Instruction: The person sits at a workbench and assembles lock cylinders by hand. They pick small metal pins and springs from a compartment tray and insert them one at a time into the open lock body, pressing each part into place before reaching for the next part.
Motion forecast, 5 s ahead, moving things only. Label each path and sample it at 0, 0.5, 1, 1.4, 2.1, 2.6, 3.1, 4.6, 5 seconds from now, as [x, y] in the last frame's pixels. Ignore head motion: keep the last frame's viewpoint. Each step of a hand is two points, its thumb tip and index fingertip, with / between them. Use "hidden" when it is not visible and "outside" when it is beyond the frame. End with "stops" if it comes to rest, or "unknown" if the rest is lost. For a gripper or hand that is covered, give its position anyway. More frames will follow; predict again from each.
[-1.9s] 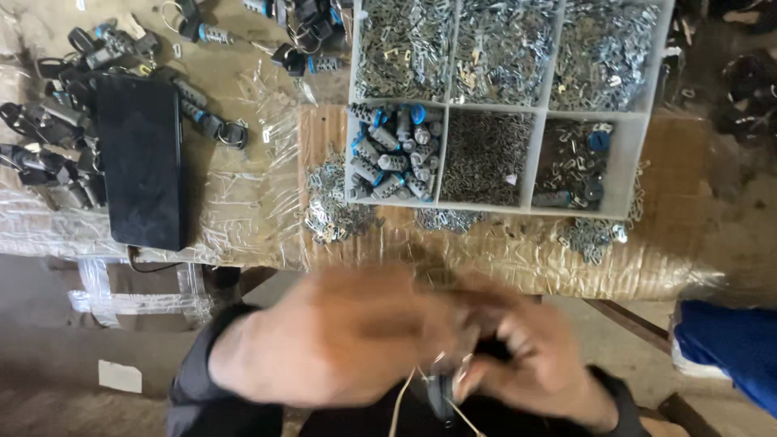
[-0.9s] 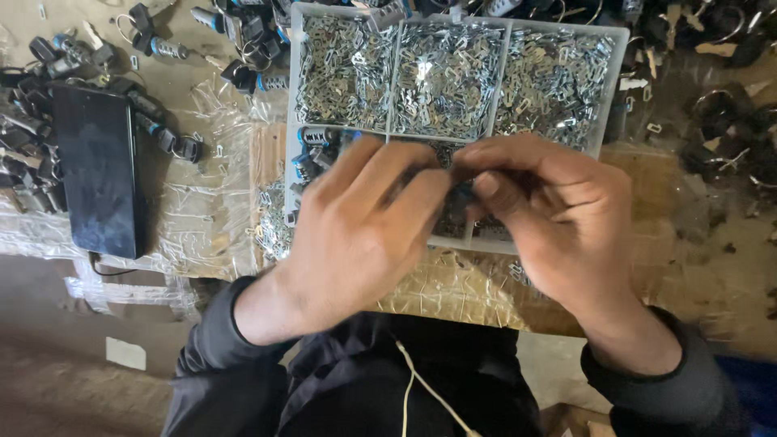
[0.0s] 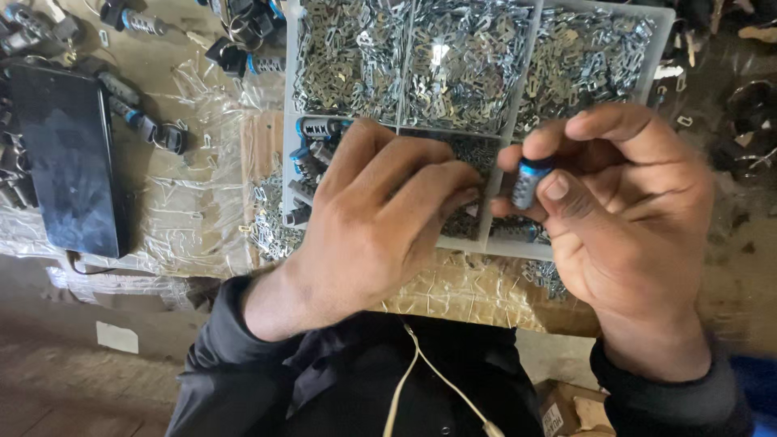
grey lock cylinder with blue cap: [528, 182] [527, 172] [514, 186] [505, 198] [500, 201] [526, 177] [500, 199] stops
left hand: [465, 198]/[458, 178] [451, 194]/[455, 169] [473, 202]/[480, 183] [478, 205]/[471, 187] [481, 217]/[466, 198] [470, 186]/[461, 173] [479, 206]/[469, 190] [478, 214]/[467, 196] [472, 215]/[464, 198]
right hand: [553, 178]/[567, 132] [517, 198]/[533, 138] [507, 207]/[534, 156] [509, 206]/[525, 174] [497, 218]/[514, 194] [515, 193]/[544, 149] [495, 212]/[515, 178] [488, 214]/[505, 193] [494, 215]/[511, 185]

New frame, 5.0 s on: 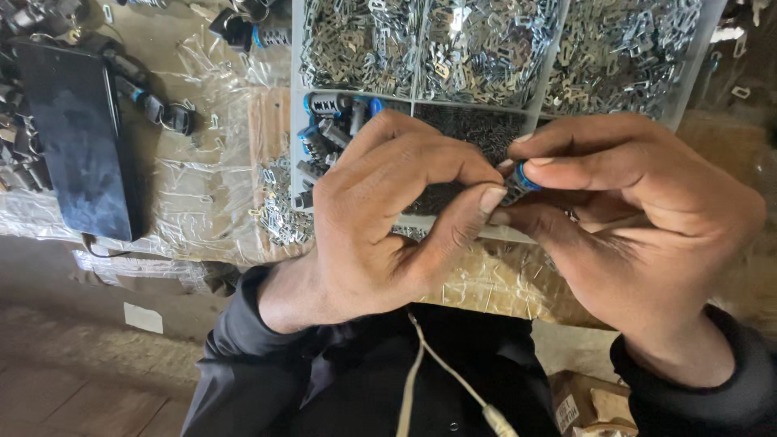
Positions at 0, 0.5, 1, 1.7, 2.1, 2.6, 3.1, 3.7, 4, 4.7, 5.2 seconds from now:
grey lock cylinder with blue cap: [520, 181] [516, 184] [508, 189] [523, 174] [528, 167] [536, 159] [528, 170] [548, 148] [548, 148] [538, 170] [523, 180]
left hand: [493, 196]/[484, 177] [495, 191]/[485, 175] [497, 195]/[481, 174] [480, 175]/[473, 130] [488, 177]/[476, 159] [482, 183]/[473, 164] [490, 169]/[478, 152] [488, 168]/[477, 153] [494, 165]/[483, 144] [498, 187]/[503, 163] [485, 207]/[479, 178]
right hand: [516, 196]/[536, 163] [516, 195]/[535, 168] [510, 198]/[524, 170] [528, 182]/[545, 144] [524, 175]/[531, 155] [534, 171]/[560, 129] [525, 178]/[548, 146] [540, 167]/[574, 118] [539, 171]/[575, 115] [534, 180]/[559, 147] [532, 182]/[545, 161]

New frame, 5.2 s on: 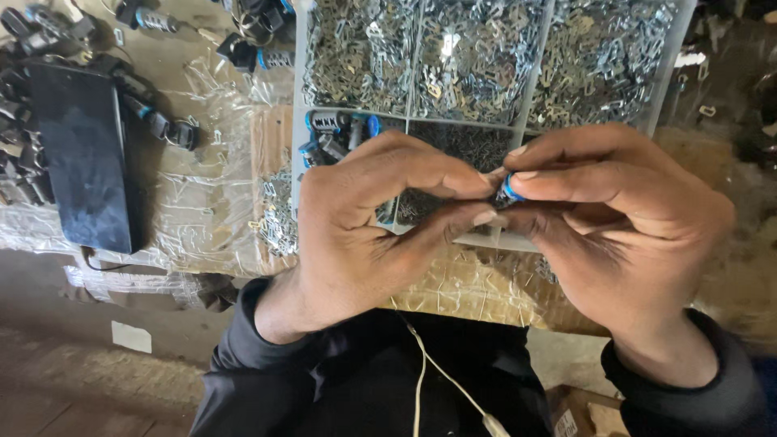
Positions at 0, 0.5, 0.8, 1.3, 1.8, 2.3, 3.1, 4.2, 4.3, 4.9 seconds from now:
grey lock cylinder with blue cap: [509, 191] [516, 180] [533, 160] [516, 182] [540, 148] [537, 162] [515, 186] [547, 153] [541, 154] [521, 190]
left hand: [474, 216]/[468, 188] [471, 186]/[469, 161] [481, 176]/[477, 160] [483, 198]/[481, 178] [475, 180]/[467, 169] [466, 182]/[473, 163] [483, 192]/[458, 169] [471, 186]/[479, 169] [476, 176]/[487, 163] [496, 188]/[475, 172]
right hand: [518, 192]/[528, 173] [518, 197]/[533, 160] [523, 176]/[550, 128] [519, 197]/[533, 160] [526, 177]/[551, 123] [525, 181]/[554, 131] [523, 195]/[528, 171] [535, 171]/[566, 121] [536, 177]/[565, 131] [514, 191]/[543, 170]

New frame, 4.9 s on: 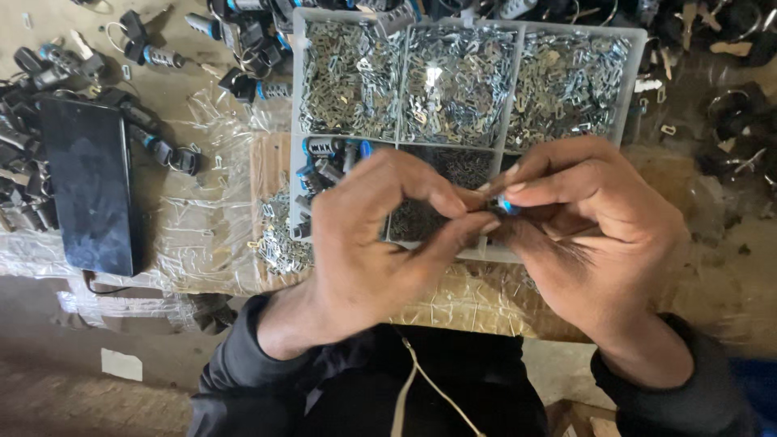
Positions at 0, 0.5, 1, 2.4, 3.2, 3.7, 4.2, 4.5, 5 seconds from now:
grey lock cylinder with blue cap: [501, 205] [505, 182] [630, 342] [619, 305] [454, 368] [479, 386] [484, 374] [476, 370] [474, 366]
left hand: [477, 204]/[457, 190] [463, 189]/[463, 161] [471, 302]/[494, 257] [488, 339]/[513, 320] [412, 325]/[420, 276] [422, 333]/[420, 299] [422, 330]/[423, 296] [425, 327]/[423, 294] [429, 335]/[421, 291]
right hand: [496, 207]/[520, 186] [500, 193]/[525, 156] [605, 363]/[659, 340] [597, 335]/[657, 317] [453, 394]/[465, 355] [471, 396]/[489, 363] [482, 392]/[497, 358] [468, 387]/[485, 351] [466, 380]/[480, 345]

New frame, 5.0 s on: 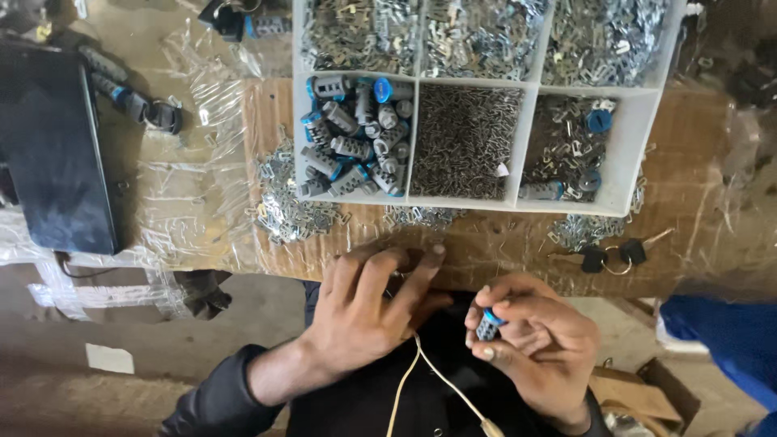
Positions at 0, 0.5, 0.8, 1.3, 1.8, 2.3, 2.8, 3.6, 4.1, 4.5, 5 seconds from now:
grey lock cylinder with blue cap: [489, 324] [499, 325] [491, 317] [516, 328] [470, 328] [483, 345] [520, 333] [549, 349] [527, 330] [475, 322] [462, 325]
left hand: [441, 297]/[434, 250] [402, 306]/[418, 291] [404, 311]/[417, 294] [393, 309]/[405, 294] [445, 338]/[449, 334] [484, 351]/[490, 323] [467, 318]/[467, 304] [517, 285]/[525, 241] [425, 290]/[442, 279] [452, 325]/[470, 326] [425, 314]/[432, 276]
right hand: [481, 339]/[495, 302] [496, 345]/[508, 307] [484, 338]/[498, 298] [506, 341]/[524, 305] [468, 344]/[473, 308] [486, 368]/[496, 335] [512, 350]/[526, 315] [538, 369]/[560, 336] [520, 353]/[538, 306] [478, 341]/[481, 303] [462, 342]/[467, 307]

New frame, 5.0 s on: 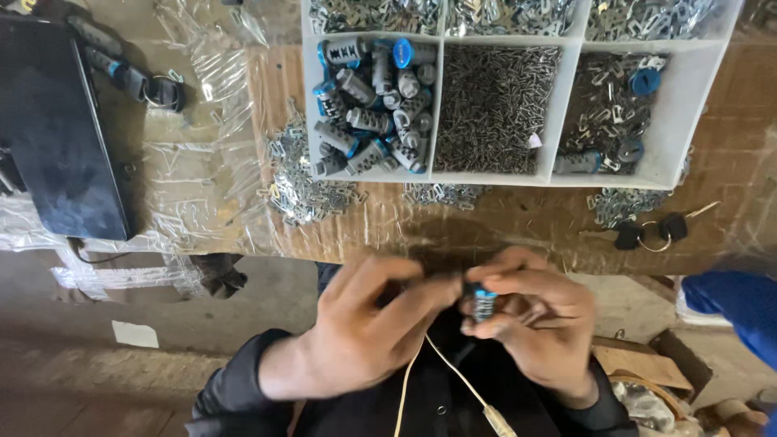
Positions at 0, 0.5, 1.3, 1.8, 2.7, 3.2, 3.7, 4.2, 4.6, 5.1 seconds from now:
grey lock cylinder with blue cap: [483, 303] [504, 299] [486, 347] [568, 320] [456, 303] [491, 291] [460, 295] [477, 291] [488, 287] [485, 300]
left hand: [446, 294]/[453, 255] [468, 305]/[481, 297] [497, 337]/[509, 317] [496, 289]/[515, 270] [434, 312]/[431, 310] [485, 306]/[488, 299] [420, 300]/[424, 274] [404, 264]/[370, 200] [353, 258]/[351, 247] [473, 322]/[484, 318]
right hand: [483, 321]/[488, 285] [504, 323]/[515, 281] [490, 361]/[495, 326] [559, 340]/[579, 304] [462, 325]/[459, 282] [496, 314]/[497, 273] [465, 315]/[461, 282] [479, 312]/[483, 270] [488, 306]/[495, 259] [489, 323]/[491, 280]

